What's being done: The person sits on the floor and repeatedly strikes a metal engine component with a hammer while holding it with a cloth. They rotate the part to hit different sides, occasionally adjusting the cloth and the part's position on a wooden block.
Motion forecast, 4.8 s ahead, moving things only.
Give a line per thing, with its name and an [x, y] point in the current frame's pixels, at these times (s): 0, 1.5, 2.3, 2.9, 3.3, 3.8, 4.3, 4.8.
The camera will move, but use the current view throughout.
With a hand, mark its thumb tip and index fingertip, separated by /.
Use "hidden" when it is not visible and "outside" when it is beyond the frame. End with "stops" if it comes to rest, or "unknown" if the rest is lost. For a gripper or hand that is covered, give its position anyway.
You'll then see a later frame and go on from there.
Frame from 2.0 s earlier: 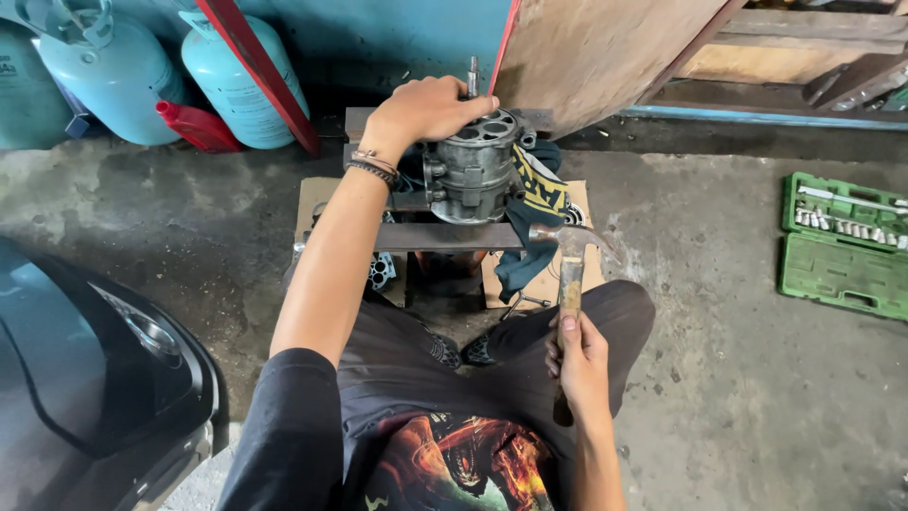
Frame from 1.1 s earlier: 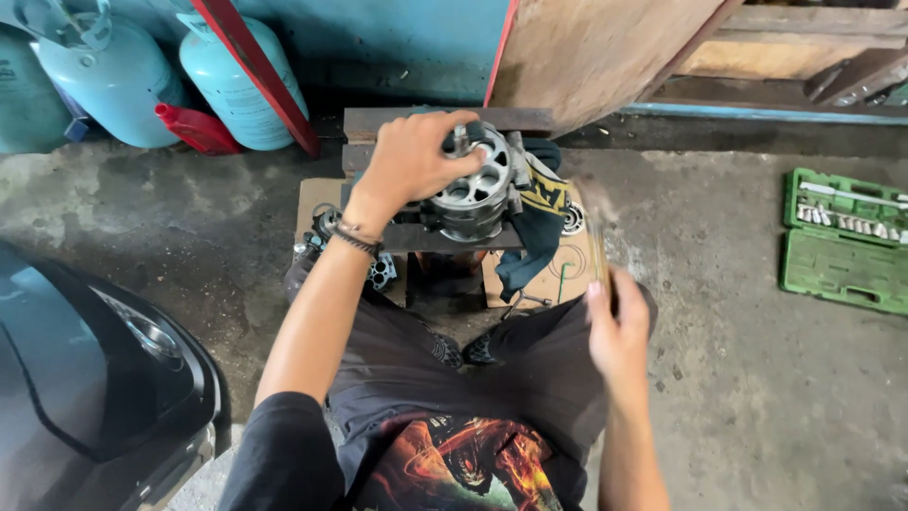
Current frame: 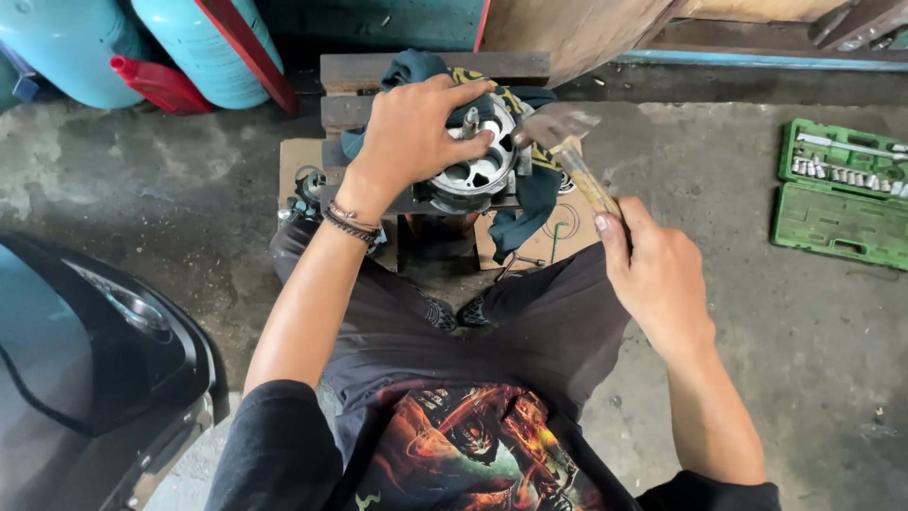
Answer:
claw hammer with wooden handle: [587, 185] [620, 197] [574, 141] [557, 41] [553, 42] [561, 46] [548, 101] [538, 142]
metal compressor body with shaft: [471, 156] [471, 155] [467, 154] [474, 121] [471, 118] [472, 110] [473, 125] [480, 143]
dark teal cloth with yellow print: [528, 168] [530, 132] [438, 70] stops
left hand: [488, 134]/[486, 84] [474, 127]/[479, 68] [451, 206]/[407, 92] [449, 116]/[421, 79] [457, 95]/[403, 69] [458, 181]/[429, 82] [440, 176]/[430, 63] [467, 200]/[482, 78]
right hand: [604, 222]/[615, 223] [627, 236]/[617, 238] [552, 168]/[553, 179] [534, 68]/[537, 83] [529, 62]/[533, 75] [533, 73]/[538, 85] [532, 114]/[530, 125] [526, 154]/[523, 157]

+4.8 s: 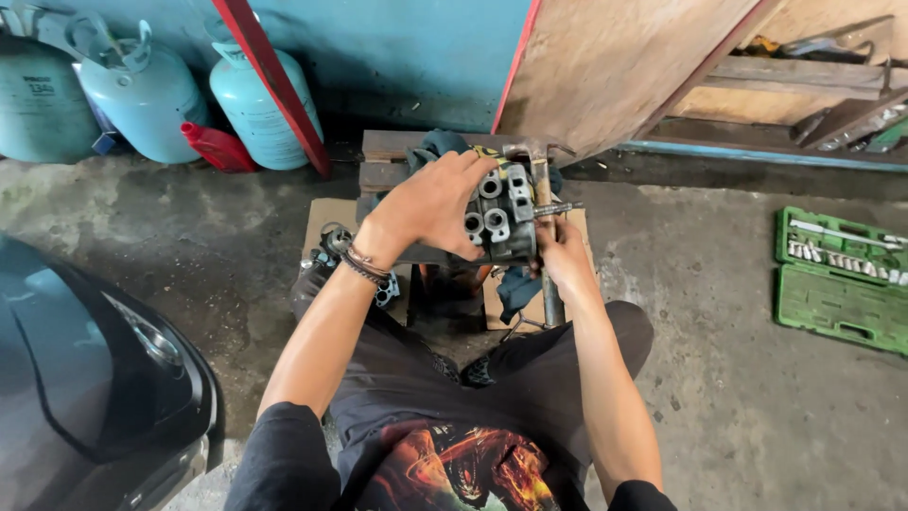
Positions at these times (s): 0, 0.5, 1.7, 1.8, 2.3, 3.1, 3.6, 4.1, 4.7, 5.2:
claw hammer with wooden handle: [545, 213] [625, 252] [577, 270] [578, 271] [580, 274] [602, 260] [587, 254] [606, 288] [571, 300] [570, 300]
left hand: [480, 257]/[498, 159] [492, 266]/[509, 168] [471, 196]/[505, 166] [478, 202]/[507, 168] [476, 204]/[506, 172] [473, 206]/[503, 173] [469, 207]/[499, 171] [499, 283]/[443, 177] [470, 263]/[472, 177] [480, 264]/[461, 160]
right hand: [534, 222]/[532, 224] [630, 265]/[606, 277] [573, 288]/[557, 303] [575, 292]/[560, 304] [576, 295]/[563, 311] [604, 278]/[584, 290] [589, 270]/[572, 286] [607, 311]/[587, 321] [568, 321]/[554, 333] [574, 318]/[554, 330]

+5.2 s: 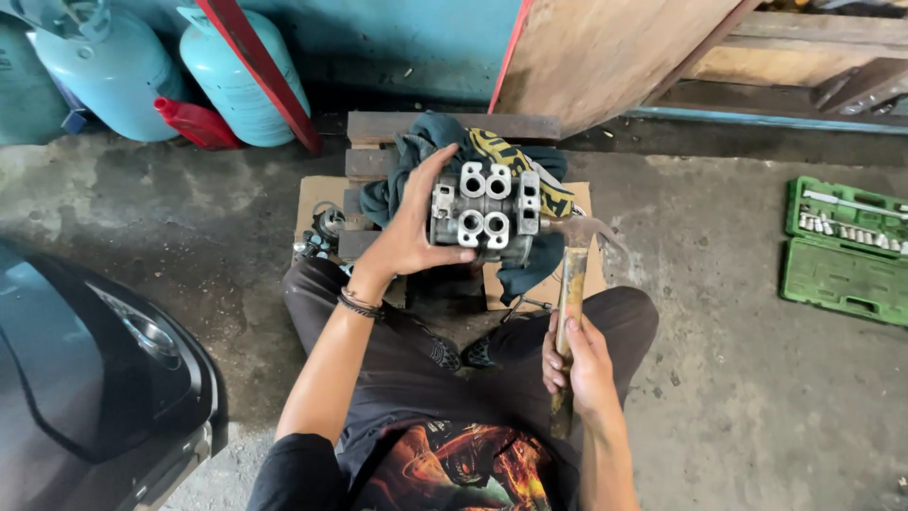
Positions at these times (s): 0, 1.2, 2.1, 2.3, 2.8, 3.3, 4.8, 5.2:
claw hammer with wooden handle: [572, 295] [565, 301] [557, 314] [590, 303] [564, 265] [567, 266] [569, 278] [592, 299]
left hand: [476, 266]/[452, 151] [436, 213]/[444, 174] [441, 214]/[446, 174] [440, 212]/[445, 174] stops
right hand: [576, 315]/[554, 326] [562, 326]/[544, 335] [548, 334]/[535, 347] [581, 328]/[558, 334] [556, 285]/[541, 300] [560, 287]/[547, 304] [563, 300]/[548, 313] [588, 320]/[567, 328]

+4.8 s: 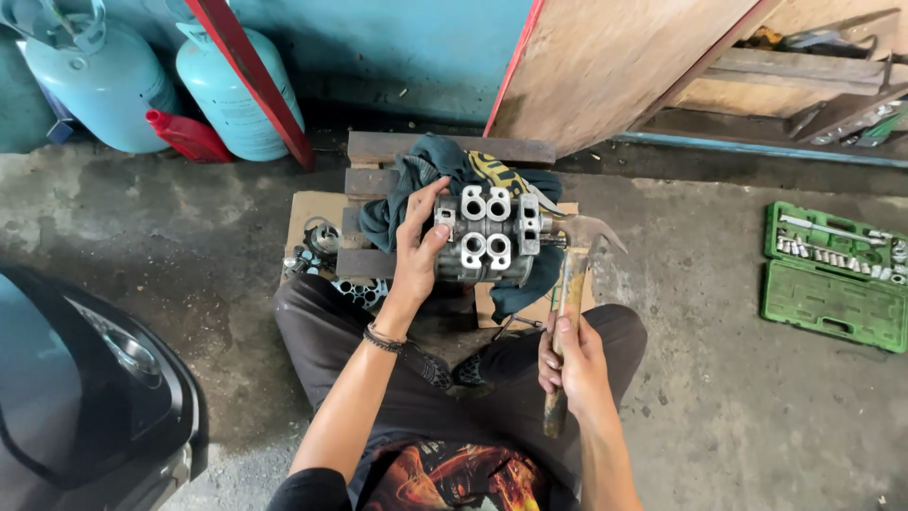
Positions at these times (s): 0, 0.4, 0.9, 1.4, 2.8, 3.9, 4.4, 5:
claw hammer with wooden handle: [570, 294] [593, 315] [585, 325] [589, 315] [556, 290] [565, 289] [610, 258] [605, 227]
left hand: [451, 226]/[449, 179] [449, 226]/[450, 184] [446, 227]/[449, 185] [383, 205]/[407, 163] [412, 158]/[458, 172] [452, 166]/[470, 177] [454, 222]/[431, 186] [443, 253]/[430, 217]
right hand: [565, 315]/[549, 328] [590, 336]/[568, 343] [580, 347]/[558, 352] [587, 339]/[561, 343] [550, 317]/[536, 333] [556, 312]/[541, 328] [581, 274]/[573, 283] [562, 239]/[570, 248]

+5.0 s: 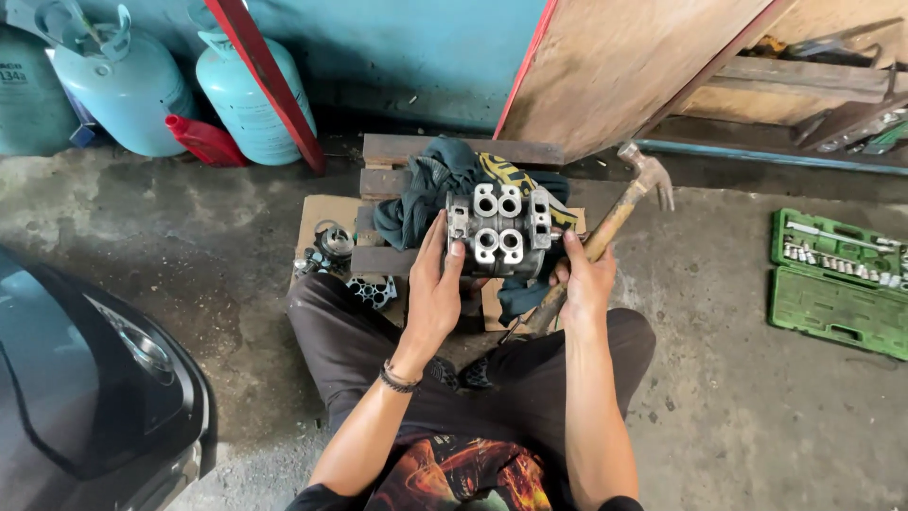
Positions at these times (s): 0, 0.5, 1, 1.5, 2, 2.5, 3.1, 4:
claw hammer with wooden handle: [614, 221] [633, 157] [594, 139] [551, 146] [523, 139] [595, 220] [530, 272] [539, 268]
metal compressor body with shaft: [498, 230] [487, 219] [490, 228] [483, 221] [479, 218] [484, 219] [492, 218] [493, 221]
left hand: [459, 241]/[445, 208] [434, 236]/[430, 235] [431, 253]/[439, 258] [418, 229]/[425, 268] [439, 245]/[437, 272] [441, 213]/[450, 176] [430, 219]/[454, 201] [435, 218]/[454, 213]
right hand: [572, 234]/[580, 243] [553, 197]/[588, 193] [525, 199]/[558, 193] [498, 199]/[536, 192] [490, 197]/[525, 182] [581, 247]/[584, 263] [541, 294]/[562, 295] [549, 294]/[573, 295]

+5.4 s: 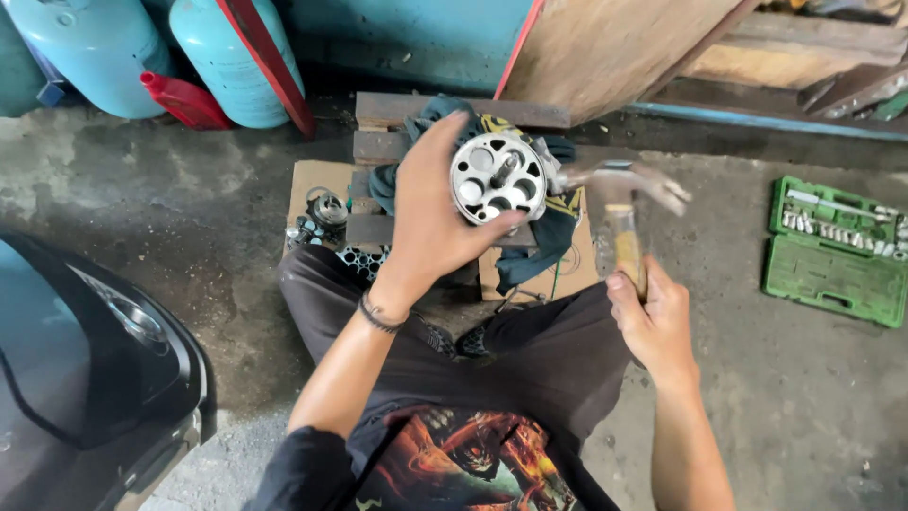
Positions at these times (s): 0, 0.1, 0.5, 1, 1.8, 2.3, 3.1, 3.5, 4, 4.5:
claw hammer with wooden handle: [627, 248] [629, 247] [623, 263] [610, 270] [603, 224] [593, 212] [698, 216] [674, 205] [611, 216] [602, 216]
left hand: [534, 217]/[467, 110] [546, 211]/[510, 108] [524, 113]/[505, 119] [511, 111]/[516, 113] [524, 235]/[520, 127] [522, 240]/[515, 127] [524, 239]/[505, 126] [524, 236]/[507, 127] [499, 167]/[499, 118] [493, 163]/[498, 119]
right hand: [611, 273]/[617, 296] [615, 271]/[615, 292] [607, 292]/[606, 294] [599, 299]/[595, 304] [615, 263]/[623, 257] [603, 248]/[612, 243] [682, 250]/[689, 237] [672, 245]/[686, 253] [624, 253]/[632, 251] [613, 247]/[628, 257]

